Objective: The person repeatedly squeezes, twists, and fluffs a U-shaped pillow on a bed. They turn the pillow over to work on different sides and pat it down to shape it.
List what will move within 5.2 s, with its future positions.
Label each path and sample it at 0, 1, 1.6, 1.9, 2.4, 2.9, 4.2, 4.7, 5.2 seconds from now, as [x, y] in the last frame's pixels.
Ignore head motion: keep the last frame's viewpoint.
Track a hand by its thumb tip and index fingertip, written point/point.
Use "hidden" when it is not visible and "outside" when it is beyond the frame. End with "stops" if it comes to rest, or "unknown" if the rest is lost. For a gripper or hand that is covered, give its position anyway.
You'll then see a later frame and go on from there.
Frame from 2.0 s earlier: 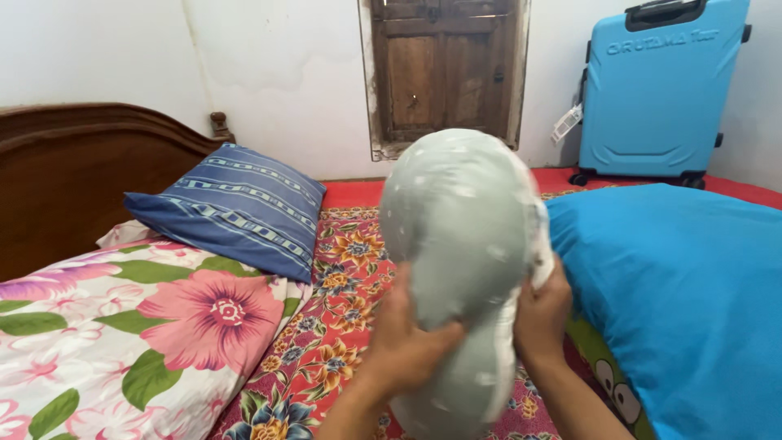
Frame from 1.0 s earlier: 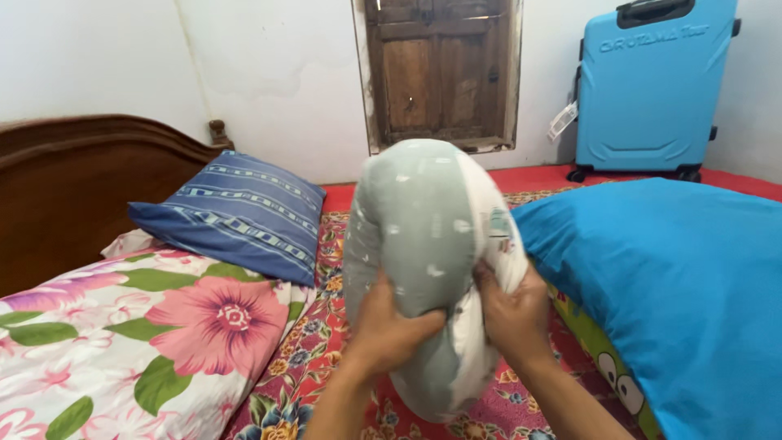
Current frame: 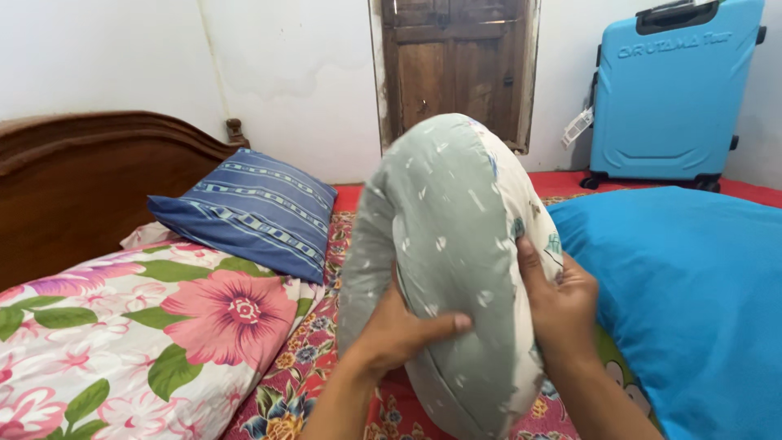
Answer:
grey-green and white U-shaped pillow: [455, 275] [426, 283] [479, 298] [444, 284] [473, 302] [479, 294] [487, 303] [438, 274] [472, 281]
left hand: [464, 323]/[422, 245] [367, 246]/[385, 232] [462, 303]/[449, 268] [399, 264]/[415, 259] [450, 304]/[408, 283] [442, 309]/[422, 293] [449, 317]/[457, 324] [391, 290]/[413, 291] [444, 333]/[446, 331]
right hand: [521, 248]/[509, 246] [471, 345]/[459, 292] [504, 268]/[504, 256] [525, 283]/[471, 275] [506, 302]/[459, 303] [495, 320]/[486, 329] [500, 313]/[507, 297] [453, 330]/[456, 317] [504, 317]/[504, 323]

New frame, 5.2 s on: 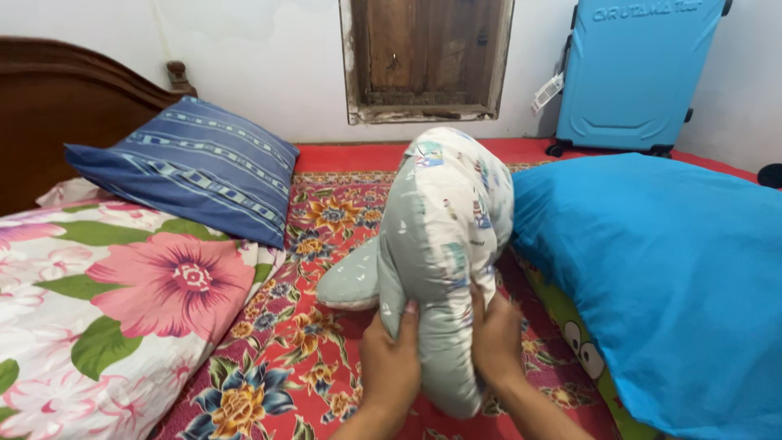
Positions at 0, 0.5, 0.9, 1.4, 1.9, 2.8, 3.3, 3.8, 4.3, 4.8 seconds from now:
grey-green and white U-shaped pillow: [442, 251] [424, 242] [437, 233] [425, 236] [412, 240] [416, 231] [446, 275] [457, 269] [424, 217] [399, 258]
left hand: [413, 305]/[414, 303] [367, 284]/[380, 290] [370, 291]/[419, 290] [362, 302]/[368, 292] [329, 297]/[340, 301] [315, 289]/[336, 283] [386, 232]/[395, 247] [433, 238]/[429, 235] [354, 177]/[348, 162] [332, 304]/[335, 294]
right hand: [474, 287]/[473, 293] [448, 287]/[435, 283] [429, 311]/[427, 289] [414, 316]/[427, 291] [392, 341]/[419, 294] [386, 361]/[389, 329] [501, 271]/[453, 267] [474, 273]/[458, 271] [444, 251]/[438, 249] [446, 308]/[442, 268]

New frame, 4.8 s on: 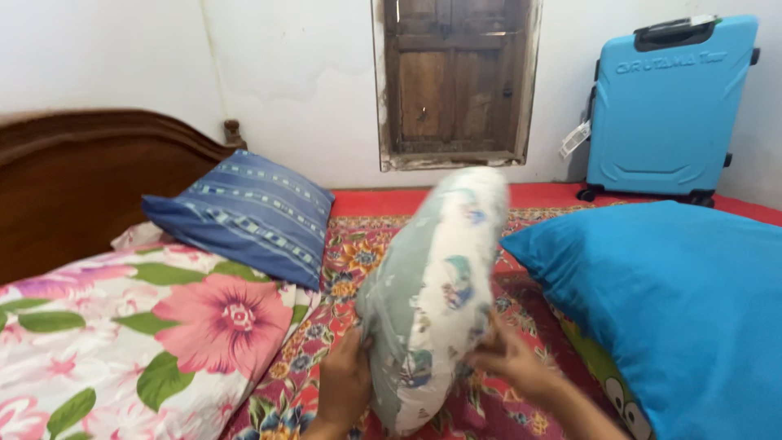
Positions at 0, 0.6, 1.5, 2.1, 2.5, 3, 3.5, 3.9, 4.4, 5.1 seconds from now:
grey-green and white U-shaped pillow: [430, 299] [462, 321] [457, 303] [431, 305] [400, 298] [412, 320] [439, 322] [441, 287] [403, 276] [419, 272]
left hand: [365, 344]/[368, 334] [415, 275]/[389, 275] [382, 255]/[429, 275] [390, 272]/[434, 267] [333, 261]/[392, 248] [383, 285]/[414, 283] [409, 302]/[424, 292] [429, 308]/[423, 274] [336, 279]/[380, 254] [379, 240]/[418, 225]
right hand: [477, 352]/[472, 310] [534, 302]/[489, 299] [483, 292]/[491, 239] [388, 276]/[422, 211] [370, 271]/[410, 198] [418, 262]/[428, 206] [419, 275]/[451, 221] [508, 181]/[473, 177] [437, 277]/[471, 236] [461, 281]/[520, 202]

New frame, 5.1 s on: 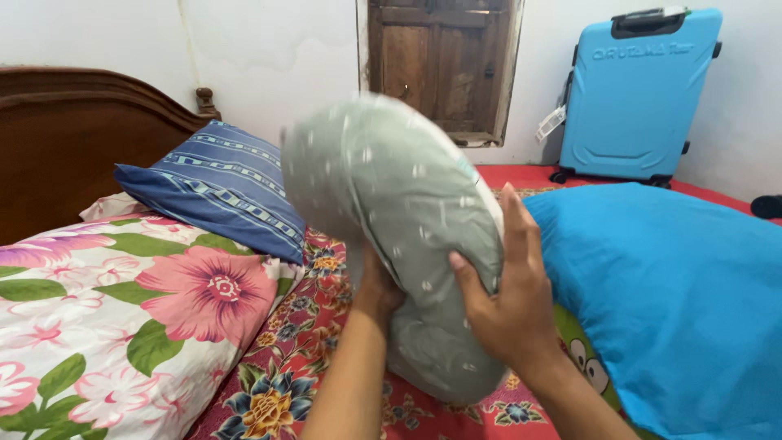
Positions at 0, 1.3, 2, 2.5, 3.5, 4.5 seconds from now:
grey-green and white U-shaped pillow: [409, 251] [392, 270] [409, 194] [390, 259] [378, 285] [369, 304]
left hand: [369, 221]/[405, 207] [390, 234]/[425, 219] [383, 141]/[408, 135] [336, 205]/[373, 188] [352, 243]/[406, 226] [303, 150]/[352, 128]
right hand: [452, 256]/[508, 182] [398, 334]/[439, 257] [469, 193]/[535, 91] [449, 288]/[495, 198] [391, 257]/[428, 193] [371, 250]/[366, 166]

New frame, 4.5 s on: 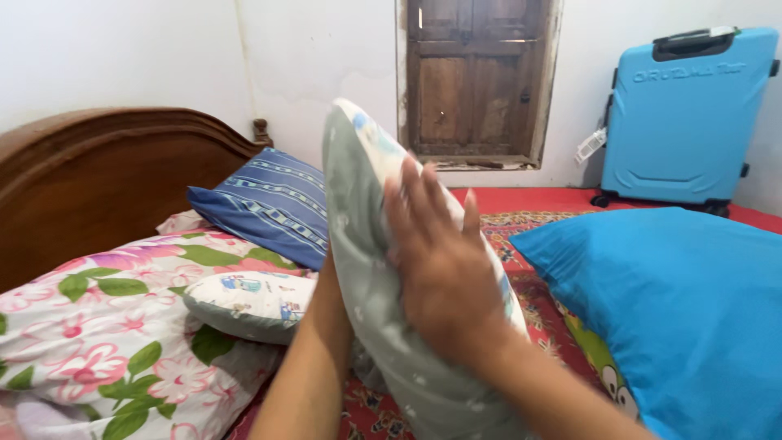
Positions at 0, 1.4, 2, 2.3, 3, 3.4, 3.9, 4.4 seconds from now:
grey-green and white U-shaped pillow: [397, 299] [414, 321] [420, 322] [435, 328] [429, 328] [432, 325] [424, 320] [431, 324]
left hand: [347, 169]/[389, 149] [364, 211]/[414, 210] [397, 196]/[419, 216] [413, 231]/[411, 225] [376, 192]/[417, 205] [421, 221]/[420, 222] [401, 224]/[405, 213] [406, 235]/[405, 225]
right hand: [398, 251]/[394, 182] [418, 230]/[410, 189] [441, 217]/[435, 211] [457, 209]/[462, 209] [424, 217]/[412, 207] [442, 209]/[445, 212] [435, 224]/[416, 201] [451, 207]/[443, 213]

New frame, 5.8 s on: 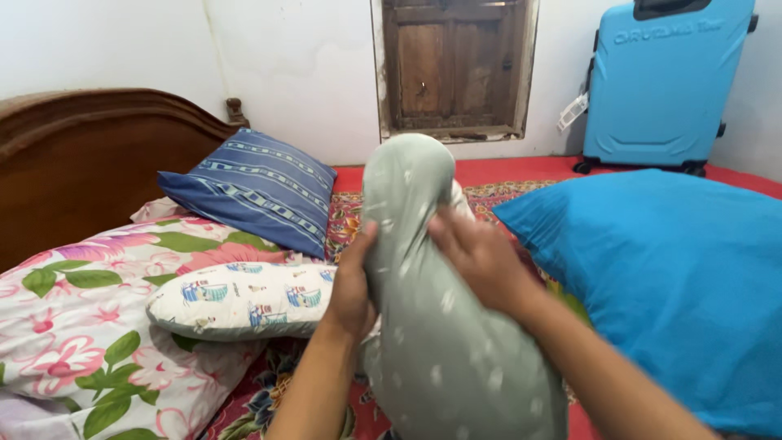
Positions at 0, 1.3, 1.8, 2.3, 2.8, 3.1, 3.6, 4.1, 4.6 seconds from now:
grey-green and white U-shaped pillow: [422, 312] [403, 311] [396, 302] [401, 286] [405, 289] [405, 283] [422, 264] [426, 285] [429, 285]
left hand: [370, 226]/[406, 221] [353, 220]/[385, 211] [319, 198]/[356, 202] [327, 243]/[388, 245] [365, 253]/[411, 258] [369, 247]/[398, 236] [335, 170]/[350, 153] [365, 195]/[381, 189] [397, 328]/[416, 306]
right hand: [423, 226]/[425, 218] [354, 226]/[378, 169] [471, 161]/[432, 163] [480, 321]/[507, 245] [491, 283]/[492, 234] [452, 327]/[455, 262] [472, 166]/[474, 95] [467, 202]/[469, 160] [503, 339]/[558, 264]

